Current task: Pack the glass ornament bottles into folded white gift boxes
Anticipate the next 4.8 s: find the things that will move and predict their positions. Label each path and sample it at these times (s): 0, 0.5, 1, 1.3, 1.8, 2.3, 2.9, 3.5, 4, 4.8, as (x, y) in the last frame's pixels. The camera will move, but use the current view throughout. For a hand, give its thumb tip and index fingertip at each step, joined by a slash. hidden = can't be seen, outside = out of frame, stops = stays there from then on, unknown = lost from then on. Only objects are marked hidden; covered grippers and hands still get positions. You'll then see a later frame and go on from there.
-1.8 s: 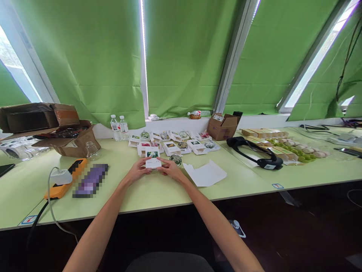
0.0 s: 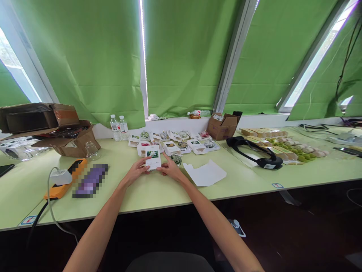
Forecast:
small white printed gift box: (153, 159) (153, 159) (153, 160) (154, 162) (154, 162) (154, 161) (154, 163) (151, 166) (152, 167) (150, 173)
left hand: (150, 167)/(152, 158) (150, 167)/(144, 152) (150, 166)/(151, 159) (151, 168)/(152, 162) (152, 170)/(152, 163) (150, 165)/(152, 163) (150, 164)/(153, 160) (152, 167)/(152, 162) (150, 162)/(152, 163) (148, 164)/(146, 159)
right hand: (158, 169)/(163, 154) (159, 168)/(160, 159) (158, 168)/(158, 164) (158, 170)/(158, 166) (159, 172)/(157, 167) (159, 166)/(159, 169) (159, 166)/(161, 172) (158, 167)/(158, 174) (157, 166)/(157, 169) (158, 168)/(156, 170)

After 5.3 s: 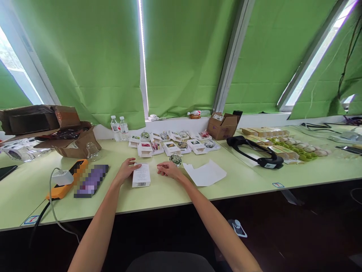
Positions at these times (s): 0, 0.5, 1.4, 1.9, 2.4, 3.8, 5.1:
small white printed gift box: (141, 175) (134, 173) (131, 171) stops
plain white folding cardboard insert: (206, 174) (206, 174) (206, 174) (206, 174) (206, 174) (209, 172) (165, 181)
left hand: (141, 165)/(137, 161) (133, 163)/(127, 160) (133, 159)/(132, 159) (131, 158)/(133, 160) (132, 173)/(134, 174) (132, 178)/(134, 184) (136, 180)/(137, 181)
right hand: (158, 168)/(157, 168) (158, 169)/(157, 170) (159, 172)/(157, 171) (165, 185)/(161, 184) (168, 183)/(164, 184) (185, 185)/(187, 180) (157, 212)/(155, 199)

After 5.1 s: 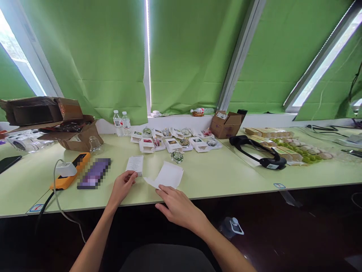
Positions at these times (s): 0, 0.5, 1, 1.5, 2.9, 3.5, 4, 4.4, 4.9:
plain white folding cardboard insert: (167, 177) (159, 175) (163, 172) (159, 175) (152, 173) (150, 173) stops
left hand: (137, 175)/(138, 176) (138, 175)/(139, 171) (145, 175)/(142, 169) (149, 177)/(151, 173) (136, 172)/(140, 168) (149, 180)/(148, 176) (149, 180)/(148, 178) stops
right hand: (158, 206)/(156, 193) (158, 207)/(154, 190) (157, 209)/(154, 180) (154, 215)/(142, 199) (171, 177)/(170, 180) (164, 179)/(164, 180) (168, 175)/(165, 181) (167, 175)/(162, 175) (163, 190)/(162, 171)

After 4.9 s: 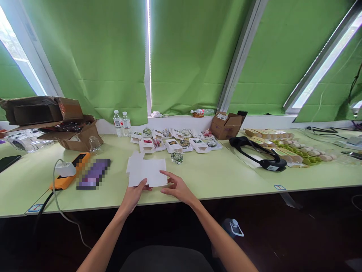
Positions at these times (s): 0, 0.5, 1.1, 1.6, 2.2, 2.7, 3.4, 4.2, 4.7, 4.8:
plain white folding cardboard insert: (148, 172) (150, 172) (152, 170) (155, 171) (157, 171) (155, 170) (154, 169) (156, 170) (156, 171) (156, 173)
right hand: (163, 191)/(162, 171) (163, 184)/(162, 174) (164, 182)/(168, 165) (162, 184)/(167, 165) (162, 187)/(167, 165) (161, 189)/(167, 165) (164, 182)/(165, 167) (165, 180)/(162, 172) (164, 181)/(160, 176) (163, 182)/(160, 177)

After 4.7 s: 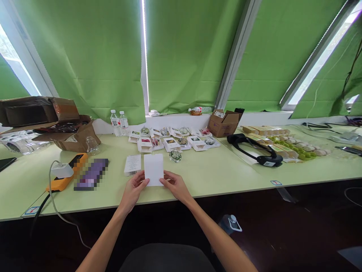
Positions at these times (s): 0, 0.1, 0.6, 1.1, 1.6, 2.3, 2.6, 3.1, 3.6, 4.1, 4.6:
plain white folding cardboard insert: (154, 170) (154, 172) (155, 176) (156, 175) (156, 177) (157, 178) (158, 182) (159, 183) (160, 185) (157, 186) (151, 190)
left hand: (149, 180)/(149, 171) (149, 180)/(149, 172) (151, 182)/(151, 174) (151, 182)/(152, 174) (153, 185)/(153, 177) (151, 183)/(154, 179) (153, 184)/(152, 175) (155, 186)/(156, 175) (159, 195)/(155, 172) (162, 202)/(155, 173) (155, 201)/(151, 172)
right hand: (162, 180)/(158, 175) (161, 180)/(158, 176) (161, 180)/(159, 175) (162, 180)/(161, 173) (163, 179)/(162, 173) (163, 178)/(163, 172) (163, 181)/(158, 180) (163, 182)/(158, 182) (164, 183)/(158, 181) (161, 183)/(158, 179) (160, 184)/(157, 177)

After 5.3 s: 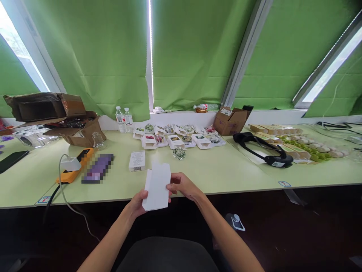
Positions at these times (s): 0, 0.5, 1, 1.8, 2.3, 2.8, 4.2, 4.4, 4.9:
small white printed gift box: (137, 161) (137, 161) (137, 161) (144, 170) (139, 175) (142, 172) (158, 173) (155, 175) (154, 176)
plain white folding cardboard insert: (157, 187) (166, 173) (168, 170) (167, 170) (169, 168) (174, 163) (183, 155) (182, 156) (180, 157)
left hand: (148, 191)/(167, 182) (146, 171)/(148, 166) (146, 176)/(141, 167) (143, 174)/(136, 168) (136, 176)/(132, 166) (136, 172)/(133, 164) (150, 181)/(150, 172) (150, 180)/(150, 169) (146, 180)/(146, 169)
right hand: (167, 188)/(166, 188) (175, 176)/(172, 176) (177, 174)/(174, 175) (175, 173)/(173, 174) (178, 172)/(175, 172) (182, 167)/(178, 168) (190, 161)/(187, 160) (190, 162)/(186, 161) (189, 164)/(185, 162)

